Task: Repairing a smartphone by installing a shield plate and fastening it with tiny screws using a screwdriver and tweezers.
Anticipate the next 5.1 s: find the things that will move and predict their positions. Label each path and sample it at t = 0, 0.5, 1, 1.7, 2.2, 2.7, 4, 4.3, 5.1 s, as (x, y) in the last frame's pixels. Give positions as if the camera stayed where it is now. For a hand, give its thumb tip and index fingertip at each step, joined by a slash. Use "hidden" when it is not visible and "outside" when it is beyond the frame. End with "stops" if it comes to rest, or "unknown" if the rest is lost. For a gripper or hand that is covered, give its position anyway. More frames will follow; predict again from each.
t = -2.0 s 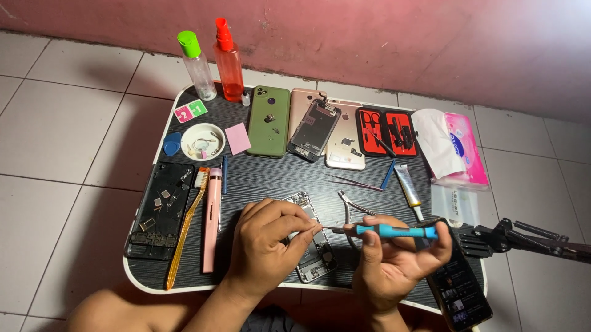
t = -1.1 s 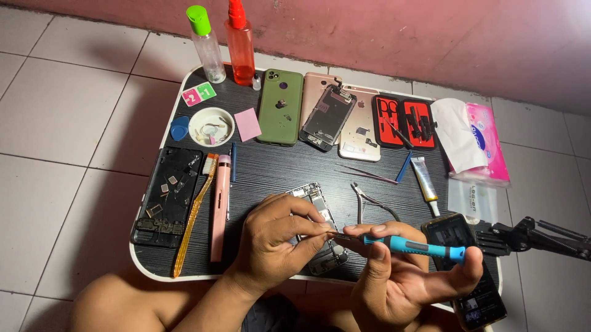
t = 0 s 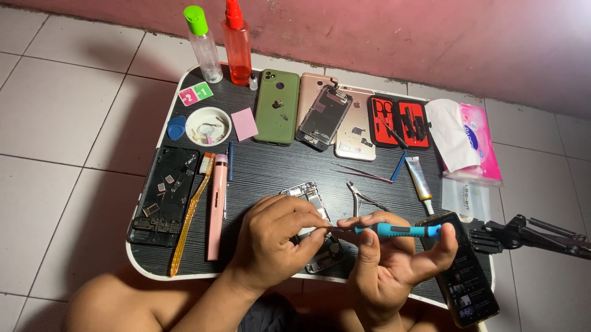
blue precision screwdriver: (386, 230) (403, 220) (430, 220) (391, 255) (368, 247) (353, 241) (352, 250) (336, 240) (312, 235)
opened silver iPhone with exposed battery: (312, 228) (312, 228) (312, 228) (312, 228) (312, 228) (310, 219) (203, 182) (199, 185) (209, 194)
left hand: (323, 225)/(323, 227) (318, 220)/(312, 202) (293, 214)/(297, 202) (322, 273)/(287, 215) (324, 283)/(296, 226) (325, 262)/(299, 173) (175, 179)/(146, 150) (172, 182)/(144, 154) (187, 186)/(161, 159)
right hand: (369, 233)/(440, 228) (391, 222)/(462, 217) (419, 221)/(484, 221) (381, 254)/(405, 276) (364, 254)/(374, 257) (366, 237)/(373, 229) (347, 253)/(349, 236) (330, 242)/(335, 235) (308, 229)/(311, 218)

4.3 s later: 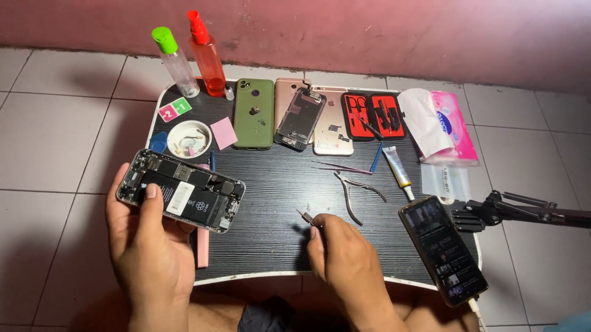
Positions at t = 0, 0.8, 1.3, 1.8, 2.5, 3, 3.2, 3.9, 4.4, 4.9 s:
blue precision screwdriver: (320, 231) (295, 228) (298, 205) (313, 216) stops
opened silver iPhone with exposed battery: (180, 191) (191, 198) (201, 206) (267, 216) (283, 213) (361, 179) (390, 192) (363, 226) (345, 220) (338, 212)
left hand: (152, 190)/(124, 167) (167, 193)/(141, 170) (178, 202)/(154, 175) (238, 205)/(225, 178) (241, 189)/(278, 167) (170, 182)/(203, 155) (137, 191)/(159, 158) (310, 228)/(306, 215) (304, 218)/(300, 216) (251, 198)/(263, 194)
right hand: (314, 233)/(319, 227) (290, 223)/(291, 211) (289, 203)/(301, 184) (356, 207)/(355, 198) (310, 241)/(286, 212) (374, 208)/(364, 176) (397, 217)/(395, 193) (354, 262)/(382, 215) (342, 257)/(370, 215) (294, 224)/(307, 210)

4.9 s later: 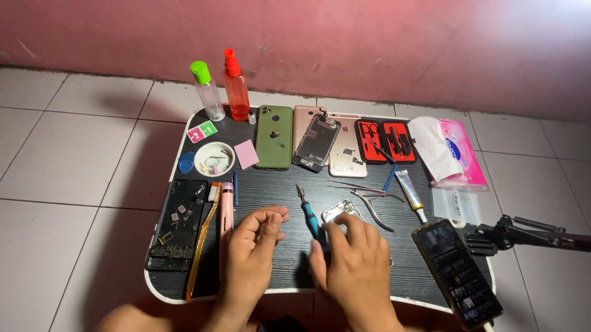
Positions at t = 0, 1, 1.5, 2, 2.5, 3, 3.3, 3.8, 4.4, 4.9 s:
blue precision screwdriver: (310, 218) (312, 262) (312, 268) (318, 268) (320, 251) (403, 243) (394, 216) (391, 228) stops
left hand: (277, 217)/(287, 214) (340, 265)/(334, 269) (340, 273)/(334, 276) (342, 273)/(337, 276) (330, 254)/(337, 261) (322, 214)/(334, 215) (322, 212)/(329, 217) (327, 214)/(335, 220) (331, 215)/(339, 218) (326, 210)/(342, 220)
right hand: (315, 244)/(326, 230) (338, 235)/(339, 235) (334, 245)/(343, 244) (330, 247)/(333, 225) (319, 287)/(335, 261) (412, 257)/(418, 241) (414, 219)/(412, 199) (382, 227)/(442, 221) stops

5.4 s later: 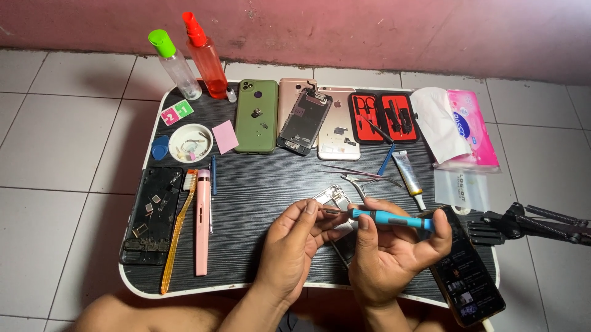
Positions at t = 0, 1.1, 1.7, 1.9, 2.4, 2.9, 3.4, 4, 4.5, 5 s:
blue precision screwdriver: (380, 218) (424, 267) (416, 257) (414, 255) (401, 240) (414, 239) (435, 235) (416, 224) (396, 217) (389, 216)
opened silver iPhone with exposed battery: (344, 228) (344, 228) (344, 228) (344, 228) (344, 228) (344, 228) (343, 230) (331, 233) (314, 231) (312, 231)
left hand: (314, 204)/(328, 210) (328, 224)/(344, 233) (330, 224)/(342, 229) (331, 224)/(343, 229) (328, 219)/(340, 222) (310, 218)/(329, 207) (353, 280)/(342, 220) (321, 254)/(321, 228) (315, 253)/(315, 220) (334, 263)/(314, 221)
right hand: (365, 219)/(433, 215) (410, 258)/(417, 246) (392, 245)/(411, 234) (390, 243)/(403, 231) (385, 230)/(463, 255) (396, 231)/(476, 253) (419, 231)/(487, 243) (402, 223)/(463, 226) (384, 220)/(442, 214) (378, 219)/(432, 212)

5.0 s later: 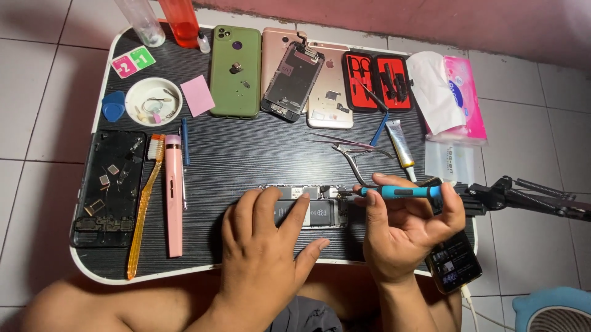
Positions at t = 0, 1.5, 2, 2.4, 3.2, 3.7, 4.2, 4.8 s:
blue precision screwdriver: (389, 192) (390, 173) (390, 181) (386, 170) (312, 172) (310, 173) (303, 173) (285, 172)
opened silver iPhone with exposed battery: (302, 207) (311, 199) (315, 198) (310, 198) stops
left hand: (325, 241)/(305, 197) (284, 220)/(287, 199) (304, 244)/(292, 201) (304, 244)/(293, 199) (301, 245)/(290, 199) stops
right hand: (376, 195)/(438, 188) (379, 176)/(436, 162) (379, 181)/(434, 168) (375, 174)/(433, 159) (297, 184)/(332, 166) (295, 184)/(330, 167) (293, 185)/(325, 168) (271, 181)/(286, 165)

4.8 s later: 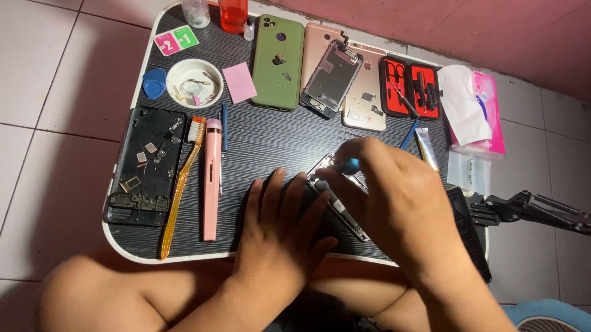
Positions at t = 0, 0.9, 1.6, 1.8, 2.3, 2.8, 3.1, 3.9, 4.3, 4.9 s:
blue precision screwdriver: (342, 168) hidden hidden hidden hidden (365, 165) (363, 164) (446, 188) (431, 193) (424, 185)
left hand: (335, 241)/(326, 194) (330, 243)/(323, 199) (330, 242)/(324, 200) (331, 242)/(321, 203) (332, 243)/(324, 197) (330, 242)/(325, 197) (331, 243)/(326, 194) (332, 231)/(313, 186) (358, 228)/(347, 194) (357, 228)/(354, 196)
right hand: (326, 175)/(345, 161) (324, 178)/(349, 171) (345, 167)/(344, 165) (309, 179)/(351, 170) (326, 174)/(315, 152) (345, 180)/(401, 157) (342, 179)/(390, 158) (436, 191)/(497, 186) (419, 198)/(475, 196) (413, 190)/(466, 188)

